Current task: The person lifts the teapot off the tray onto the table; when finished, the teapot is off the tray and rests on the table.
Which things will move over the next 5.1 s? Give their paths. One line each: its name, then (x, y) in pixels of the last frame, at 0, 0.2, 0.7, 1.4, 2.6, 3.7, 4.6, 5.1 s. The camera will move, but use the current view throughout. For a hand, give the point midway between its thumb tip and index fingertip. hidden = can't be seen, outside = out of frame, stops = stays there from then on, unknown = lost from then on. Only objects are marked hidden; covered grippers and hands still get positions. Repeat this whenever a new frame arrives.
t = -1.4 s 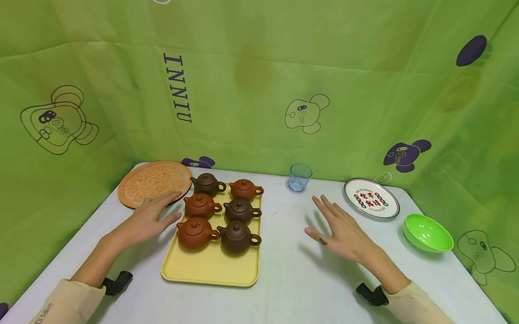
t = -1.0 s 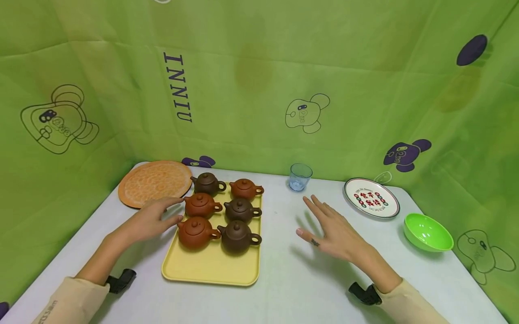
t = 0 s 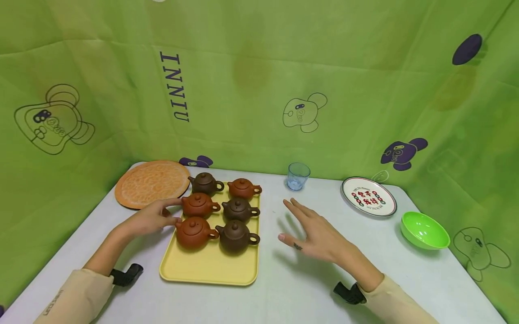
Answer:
right hand: (282, 218) (278, 219) (272, 222) (264, 226) (253, 241) stops

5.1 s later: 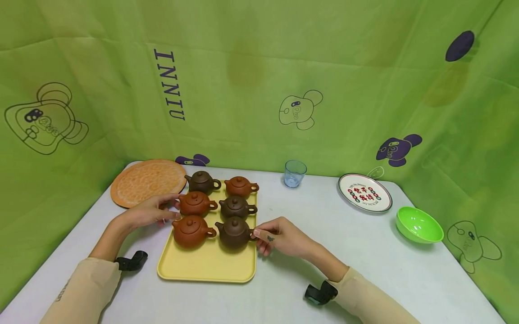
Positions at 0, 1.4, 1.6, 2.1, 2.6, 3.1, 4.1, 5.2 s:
dark brown clay teapot: (234, 233) (280, 207) (280, 203) (280, 197) (278, 195) stops
right hand: (252, 239) (298, 212) (298, 208) (296, 202) (295, 198) (294, 196) (295, 190) (224, 228)

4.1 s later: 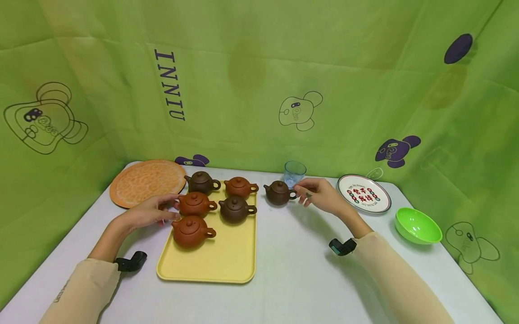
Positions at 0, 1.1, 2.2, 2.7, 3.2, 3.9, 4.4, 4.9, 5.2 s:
red clay teapot: (190, 231) (190, 231) (189, 231) (190, 231) (192, 232) (207, 229) (232, 214) (258, 202) (274, 197)
right hand: (294, 191) (223, 228) (206, 238) (204, 237) (207, 235) (223, 231) (251, 215) (276, 203) (291, 197)

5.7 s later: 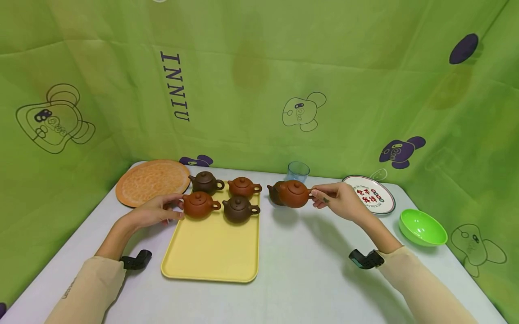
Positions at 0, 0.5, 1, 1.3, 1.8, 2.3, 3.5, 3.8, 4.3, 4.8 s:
red clay teapot: (294, 193) (311, 192) (318, 194) (319, 197) stops
right hand: (311, 193) (328, 193) (336, 195) (336, 198) (334, 200) (333, 200) (332, 198) (333, 197) (338, 197) (319, 199)

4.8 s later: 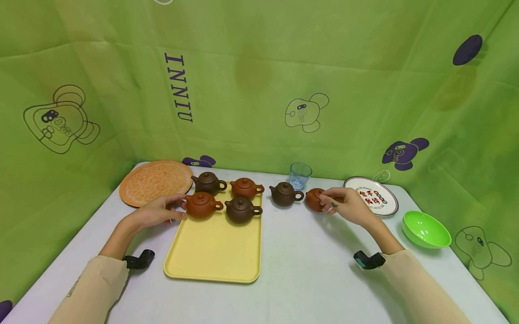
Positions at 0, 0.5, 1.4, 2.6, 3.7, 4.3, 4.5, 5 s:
dark brown clay teapot: (240, 210) (240, 210) (240, 210) (240, 210) (249, 210) (263, 211) (268, 213) (277, 214)
right hand: (321, 200) (296, 206) (260, 210) (255, 212) (264, 210) (279, 210) (285, 212) (294, 214)

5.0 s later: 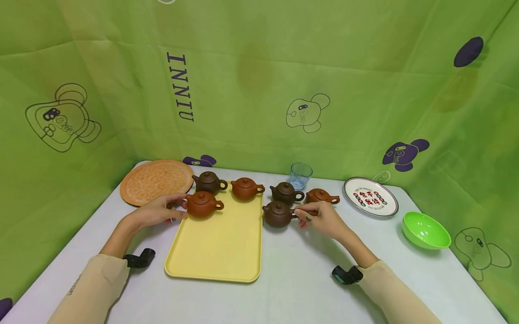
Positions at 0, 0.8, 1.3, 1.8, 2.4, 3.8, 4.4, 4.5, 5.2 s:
right hand: (295, 214) (301, 215) (301, 217) (302, 215) (301, 206) (237, 205) (221, 203) (220, 204) (215, 206)

